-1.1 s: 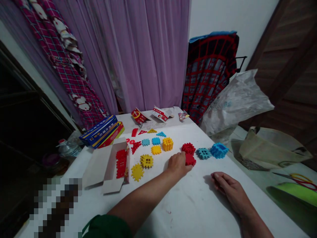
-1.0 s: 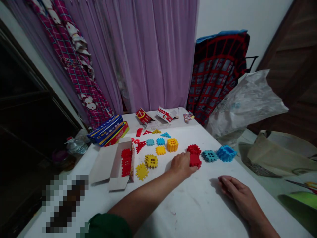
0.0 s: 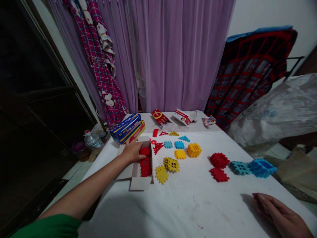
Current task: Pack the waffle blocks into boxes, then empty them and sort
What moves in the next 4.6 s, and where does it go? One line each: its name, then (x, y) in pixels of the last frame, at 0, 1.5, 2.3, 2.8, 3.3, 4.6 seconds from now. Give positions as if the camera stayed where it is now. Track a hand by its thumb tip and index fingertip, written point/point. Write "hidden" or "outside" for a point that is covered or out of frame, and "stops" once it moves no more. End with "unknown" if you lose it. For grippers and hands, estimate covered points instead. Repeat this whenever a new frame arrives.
stack of red waffle blocks: (219, 159) (218, 150) (147, 159) (146, 160) (145, 158) (145, 153)
left hand: (144, 157)/(144, 146) (222, 159)/(216, 150) (147, 166)/(146, 157) (148, 171)/(150, 162) (146, 165)/(143, 164) (223, 182)/(213, 165)
right hand: (255, 197)/(255, 197) (261, 193)/(253, 197) (253, 197)/(253, 197) (254, 198)/(254, 198) (254, 198)/(254, 197) (260, 194)/(252, 196)

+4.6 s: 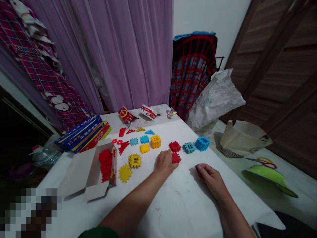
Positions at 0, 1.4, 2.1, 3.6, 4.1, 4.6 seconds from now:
short stack of red waffle blocks: (175, 158) (104, 164) hidden hidden hidden hidden
short stack of red waffle blocks: (175, 147) (175, 147) (177, 147) (103, 163) (103, 164) hidden
left hand: (178, 164)/(172, 152) (106, 163)/(111, 160) (178, 152)/(175, 142) (102, 171)/(104, 158) (102, 178)/(107, 165) (128, 153)/(125, 148)

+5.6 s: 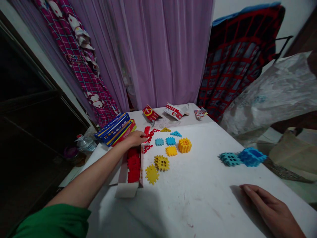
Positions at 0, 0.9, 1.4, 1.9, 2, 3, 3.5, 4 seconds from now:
red triangular waffle piece: (147, 148) (147, 148) (150, 146) (155, 141) (150, 139) hidden hidden hidden
left hand: (146, 139)/(145, 140) (127, 153)/(126, 156) (150, 148)/(149, 146) (156, 146)/(153, 144) (150, 143)/(147, 143) (140, 143)/(136, 145) (156, 133)/(155, 129) (154, 132)/(154, 128)

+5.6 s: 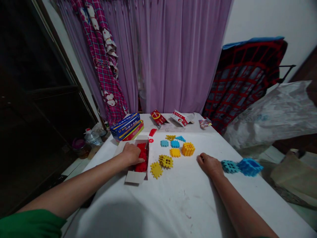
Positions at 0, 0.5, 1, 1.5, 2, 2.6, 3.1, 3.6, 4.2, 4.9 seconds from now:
smooth red curved piece: (153, 132) (153, 132) (154, 130) (144, 135) (144, 146) (145, 149) (146, 150) (146, 151) hidden hidden
left hand: (145, 161)/(137, 158) (154, 133)/(151, 130) (158, 133)/(154, 130) (144, 137)/(144, 132) (144, 149)/(141, 144) (144, 148)/(144, 148) (145, 147)/(145, 146) (147, 148)/(148, 147) (138, 144)/(138, 143) (117, 153)/(116, 149)
right hand: (199, 157)/(201, 160) (197, 152)/(198, 157) (195, 145)/(196, 149) (198, 149)/(199, 152) (200, 157)/(201, 160) stops

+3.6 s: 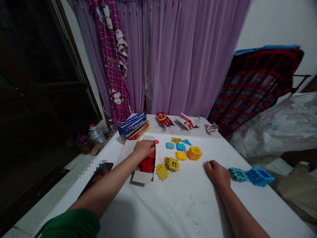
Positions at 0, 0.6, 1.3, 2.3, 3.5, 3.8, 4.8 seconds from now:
red cardboard box with white interior: (146, 163) (146, 163) (147, 159) (151, 160) stops
left hand: (154, 148)/(154, 147) (145, 144)/(145, 143) (125, 151)/(123, 147) (144, 154)/(148, 145) (139, 163)/(142, 157) (138, 161)/(138, 152) (136, 157)/(134, 144)
right hand: (207, 162)/(208, 165) (207, 162)/(208, 165) (206, 162)/(208, 165) (209, 164)/(209, 167) (166, 145)/(165, 147) (165, 151)/(164, 145) (162, 137)/(160, 136)

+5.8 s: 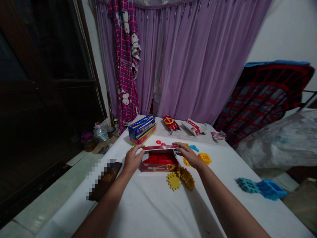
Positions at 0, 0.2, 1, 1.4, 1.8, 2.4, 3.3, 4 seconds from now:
red cardboard box with white interior: (159, 160) (159, 160) (158, 159) (158, 159) (160, 159) (159, 146) (166, 134) (169, 134)
left hand: (143, 151)/(144, 147) (143, 154)/(144, 151) (142, 157)/(147, 153) (143, 161)/(147, 157) (151, 164)/(152, 150) (158, 148)/(153, 136) (173, 131)/(170, 124) (176, 121)/(175, 121)
right hand: (175, 148)/(172, 145) (175, 153)/(172, 147) (175, 161)/(170, 154) (174, 165)/(170, 156) (174, 163)/(171, 154) (210, 172)/(210, 163) (227, 163)/(225, 159) (223, 165)/(221, 164)

